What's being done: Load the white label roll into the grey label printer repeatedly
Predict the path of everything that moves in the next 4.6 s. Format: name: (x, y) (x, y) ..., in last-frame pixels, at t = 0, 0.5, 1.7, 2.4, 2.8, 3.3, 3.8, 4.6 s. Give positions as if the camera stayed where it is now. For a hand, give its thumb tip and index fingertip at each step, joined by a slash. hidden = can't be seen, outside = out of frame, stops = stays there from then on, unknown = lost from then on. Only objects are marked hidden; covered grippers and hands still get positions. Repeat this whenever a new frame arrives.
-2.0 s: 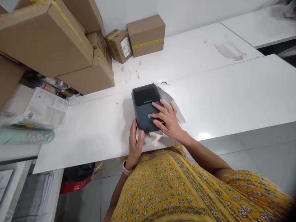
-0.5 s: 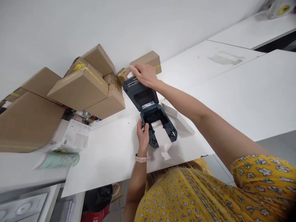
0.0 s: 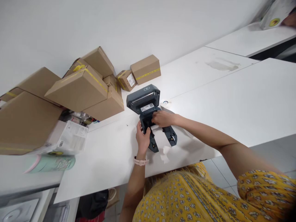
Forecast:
large white label roll: (166, 104) (166, 104) (166, 104) (166, 104) (166, 104) (166, 104) (159, 100) (153, 124)
small white label roll: (156, 127) hidden (156, 127) (197, 102) (177, 110) stops

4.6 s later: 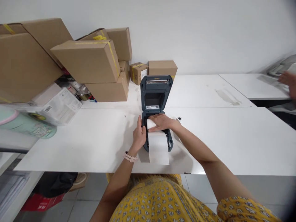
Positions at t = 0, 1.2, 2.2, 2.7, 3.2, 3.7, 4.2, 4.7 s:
grey label printer: (155, 117) (155, 116) (156, 117) (157, 125) stops
left hand: (145, 125)/(139, 115) (146, 124)/(142, 117) (164, 158)/(165, 144) (156, 166)/(162, 162) (149, 136)/(140, 122) (149, 152)/(149, 156) (163, 166)/(161, 169) (145, 145)/(140, 132)
right hand: (148, 131)/(149, 121) (150, 154)/(147, 137) (184, 75)/(173, 71) (173, 133)/(165, 126) (172, 142)/(162, 134) (173, 143)/(163, 135) (171, 140)/(161, 135) (156, 142)/(157, 139)

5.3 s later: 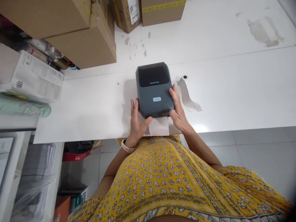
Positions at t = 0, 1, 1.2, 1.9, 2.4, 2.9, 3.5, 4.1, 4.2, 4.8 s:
grey label printer: (154, 91) (153, 79) (154, 77) (153, 79) (153, 80) (153, 80) (153, 79) stops
large white label roll: (153, 88) (153, 88) (153, 88) (184, 63) (173, 63) (173, 67) stops
small white label roll: (184, 80) (184, 80) (184, 80) (184, 80) (184, 80) (185, 79) (169, 88) (154, 97) stops
left hand: (151, 117)/(137, 99) (143, 94)/(138, 82) (141, 95)/(138, 81) (141, 95)/(138, 78) (141, 95)/(139, 80) (140, 95)/(139, 80) (141, 95)/(138, 81) (144, 93)/(138, 80) stops
right hand: (170, 113)/(170, 89) outside (150, 74)/(145, 69) (179, 75)/(164, 40) (169, 73)/(170, 49) (187, 79)/(182, 71) unknown

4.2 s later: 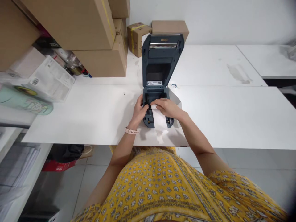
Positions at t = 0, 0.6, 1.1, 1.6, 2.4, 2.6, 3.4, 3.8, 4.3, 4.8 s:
left hand: (148, 105)/(144, 93) (149, 105)/(144, 93) (151, 103)/(144, 93) (152, 102)/(144, 93) (157, 103)/(168, 97) (162, 102)/(166, 94) (166, 96)/(156, 97) (166, 96)/(156, 97) (165, 97)/(156, 96) (158, 105)/(158, 99)
right hand: (157, 106)/(150, 105) (152, 116)/(152, 110) (150, 115)/(153, 110) (151, 129)/(150, 119) (151, 129)/(150, 118) (151, 129)/(150, 117) (152, 130)/(150, 118) (151, 130)/(150, 119) (151, 130)/(151, 120) (165, 122)/(169, 107)

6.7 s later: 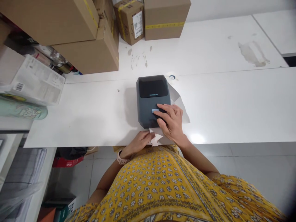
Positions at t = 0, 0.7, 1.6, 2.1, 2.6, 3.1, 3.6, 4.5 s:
grey label printer: (154, 101) (154, 101) (152, 90) (153, 88) (153, 88) (153, 87) (154, 87) (153, 90)
large white label roll: (172, 80) (172, 80) (172, 80) (172, 80) (172, 80) (172, 80) (172, 80) (162, 78)
small white label roll: (153, 104) (153, 104) (153, 104) (155, 107) (255, 85) (187, 94) (185, 96) (185, 96)
left hand: (156, 132)/(155, 142) (143, 126)/(135, 108) (146, 102)/(140, 91) (144, 103)/(138, 86) (143, 102)/(141, 88) (143, 102)/(141, 88) (143, 102)/(141, 87) (142, 103)/(136, 87)
right hand: (159, 119)/(153, 113) (174, 122)/(171, 105) (172, 34)/(179, 7) (146, 102)/(149, 104) (253, 90)/(245, 66) (187, 98)/(187, 87) (189, 94)/(191, 81) (155, 92)/(152, 75)

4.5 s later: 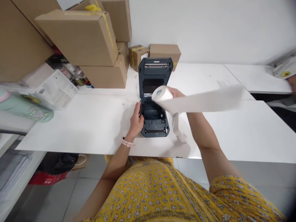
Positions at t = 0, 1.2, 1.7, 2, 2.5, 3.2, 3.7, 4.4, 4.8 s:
grey label printer: (154, 105) (153, 103) (153, 103) (153, 103) (157, 110) (154, 115) stops
large white label roll: (162, 96) (153, 111) (153, 111) (153, 111) hidden hidden hidden hidden hidden
left hand: (144, 114)/(140, 101) (143, 114)/(141, 105) (144, 113)/(141, 104) (136, 49)/(135, 43) (147, 98)/(156, 99) (150, 132)/(156, 125) (138, 133)/(147, 133) (159, 143)/(149, 155) (158, 146)/(151, 155)
right hand: (156, 106)/(154, 94) (146, 140)/(146, 126) (147, 140)/(146, 127) (148, 147)/(147, 136) (151, 153)/(148, 147) (163, 137)/(160, 127) (150, 116)/(150, 103) (151, 117)/(150, 105) (154, 120)/(149, 106)

